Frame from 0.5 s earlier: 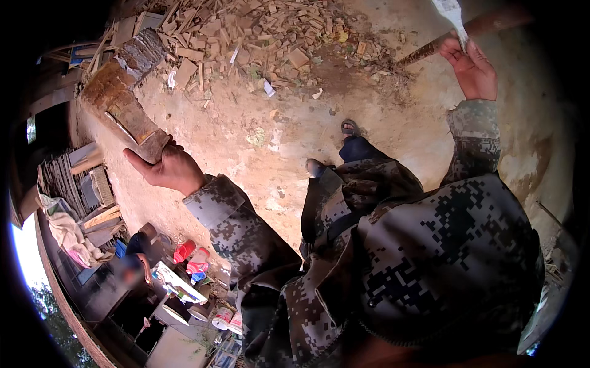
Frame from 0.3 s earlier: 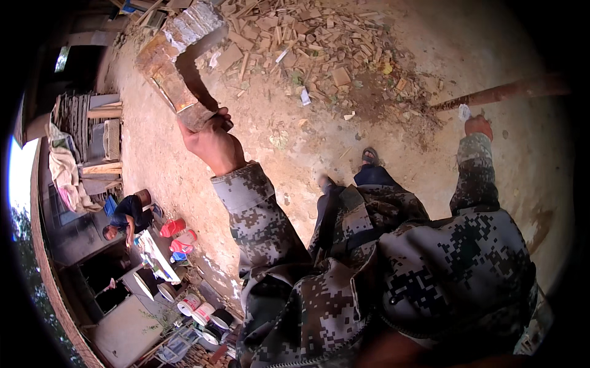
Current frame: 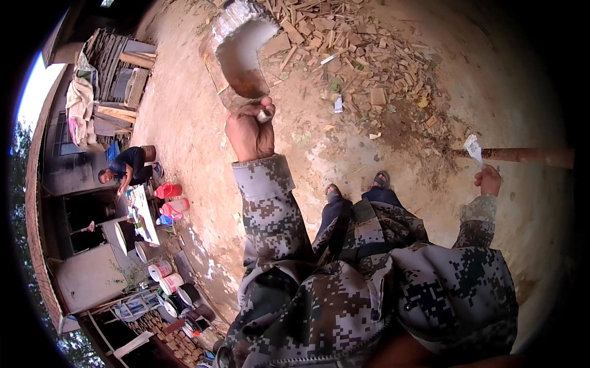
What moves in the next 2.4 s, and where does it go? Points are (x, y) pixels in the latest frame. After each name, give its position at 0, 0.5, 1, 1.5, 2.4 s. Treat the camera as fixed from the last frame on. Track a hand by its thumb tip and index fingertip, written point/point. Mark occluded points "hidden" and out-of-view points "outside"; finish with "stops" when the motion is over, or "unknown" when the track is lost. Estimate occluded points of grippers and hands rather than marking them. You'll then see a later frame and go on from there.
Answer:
paint-crusted cut plastic jug scoop: (241, 55) (245, 64) (233, 68) (212, 78) (234, 66)
white paint-covered brush: (475, 151) (467, 138) (482, 123) (472, 121) (457, 106)
left hand: (257, 107)/(252, 93) (258, 115)/(259, 108) (247, 120)/(257, 98) (230, 132)/(243, 101) (249, 128)/(251, 109)
right hand: (485, 166)/(480, 166) (480, 148)/(478, 149) (495, 131)/(491, 132) (483, 133)/(481, 134) (469, 124)/(469, 113)

